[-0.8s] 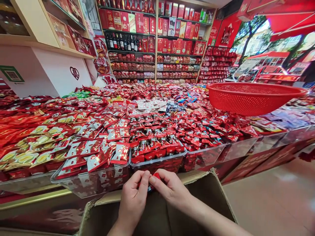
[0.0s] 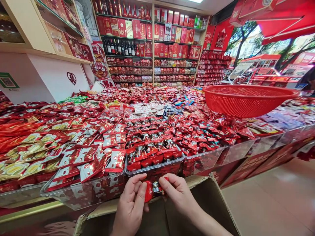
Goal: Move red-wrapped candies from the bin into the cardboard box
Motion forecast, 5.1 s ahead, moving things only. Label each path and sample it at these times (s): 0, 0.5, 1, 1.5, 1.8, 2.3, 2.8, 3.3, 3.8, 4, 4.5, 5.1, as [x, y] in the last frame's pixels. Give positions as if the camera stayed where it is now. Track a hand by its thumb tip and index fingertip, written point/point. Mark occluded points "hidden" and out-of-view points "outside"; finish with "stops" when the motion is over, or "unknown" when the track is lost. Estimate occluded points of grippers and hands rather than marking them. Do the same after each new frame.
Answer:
red and black wrapped candy: [156, 188] [155, 198] hidden hidden hidden hidden hidden hidden hidden hidden hidden hidden
red and black wrapped candy: hidden hidden hidden hidden hidden hidden hidden [156, 199] [162, 198] [161, 199] [161, 202] [157, 207]
left hand: [147, 184]/[146, 178] [147, 183]/[147, 180] [148, 186]/[151, 185] [151, 190]/[154, 189] [150, 188]/[153, 188] [152, 188]/[154, 188] [142, 189]/[149, 187] [153, 193]/[157, 201] [155, 190]/[157, 203] [156, 191]/[158, 202] [154, 188]/[152, 182] [148, 184]/[151, 180]
right hand: [160, 178]/[163, 193] [171, 210]/[159, 208] [155, 120]/[155, 121] [154, 123]/[154, 125] [158, 125]/[152, 128] unknown

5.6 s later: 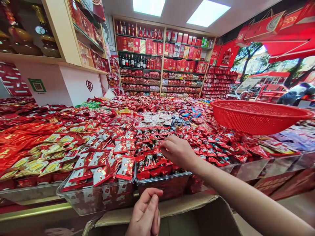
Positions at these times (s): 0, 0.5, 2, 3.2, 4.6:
left hand: [157, 194]/[162, 196] [159, 199]/[165, 202] [153, 194]/[156, 192] [157, 195]/[154, 215] [160, 199]/[165, 188]
right hand: [162, 148]/[162, 149] [153, 139]/[154, 141] outside [173, 193]/[169, 188] [171, 194]/[170, 195]

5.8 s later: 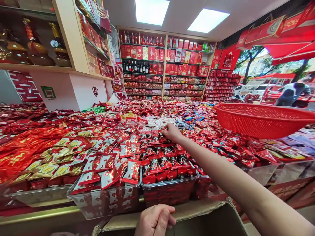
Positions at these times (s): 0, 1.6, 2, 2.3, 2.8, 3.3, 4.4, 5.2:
right hand: [162, 132]/[164, 129] [171, 226]/[168, 227] unknown

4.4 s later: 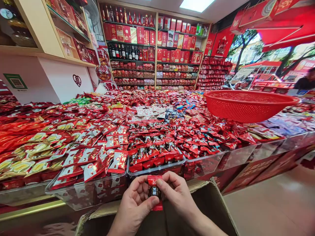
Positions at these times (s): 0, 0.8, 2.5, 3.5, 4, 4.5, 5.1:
red and black wrapped candy: hidden hidden hidden [151, 193] [156, 192] [157, 185] hidden
left hand: [157, 195]/[151, 178] [155, 194]/[156, 185] [131, 184]/[147, 185] [142, 182]/[148, 181] [150, 187]/[146, 177] [150, 188]/[148, 187] [153, 192]/[153, 192]
right hand: [158, 180]/[162, 187] [158, 118]/[162, 123] unknown

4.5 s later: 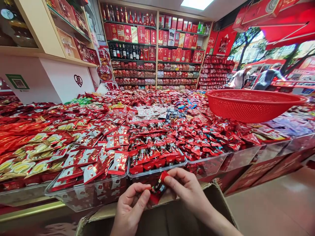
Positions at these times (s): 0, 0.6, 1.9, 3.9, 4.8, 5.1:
red and black wrapped candy: hidden hidden hidden [150, 226] [155, 200] [155, 200]
left hand: [151, 191]/[149, 189] [153, 195]/[154, 195] [157, 197]/[158, 198] [135, 185]/[146, 185] [151, 191]/[155, 196] [152, 191]/[157, 191]
right hand: [166, 175]/[166, 180] [149, 130]/[149, 133] [153, 133]/[153, 133] outside/[144, 219] [159, 207]/[163, 220] [160, 202]/[163, 204]

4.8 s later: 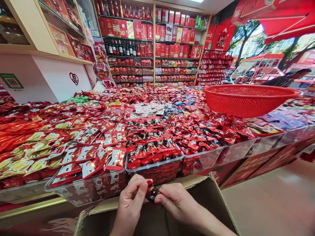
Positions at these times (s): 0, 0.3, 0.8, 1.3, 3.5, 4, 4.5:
red and black wrapped candy: [152, 193] [152, 193] [164, 144] hidden hidden hidden hidden
left hand: [148, 185]/[151, 189] [149, 184]/[153, 184] [149, 188]/[152, 199] [153, 190]/[155, 199] [154, 192]/[154, 202] [154, 193]/[155, 204] [148, 187]/[151, 188]
right hand: [155, 199]/[160, 211] [157, 194]/[160, 196] [169, 134]/[165, 136] [170, 127]/[161, 133] unknown

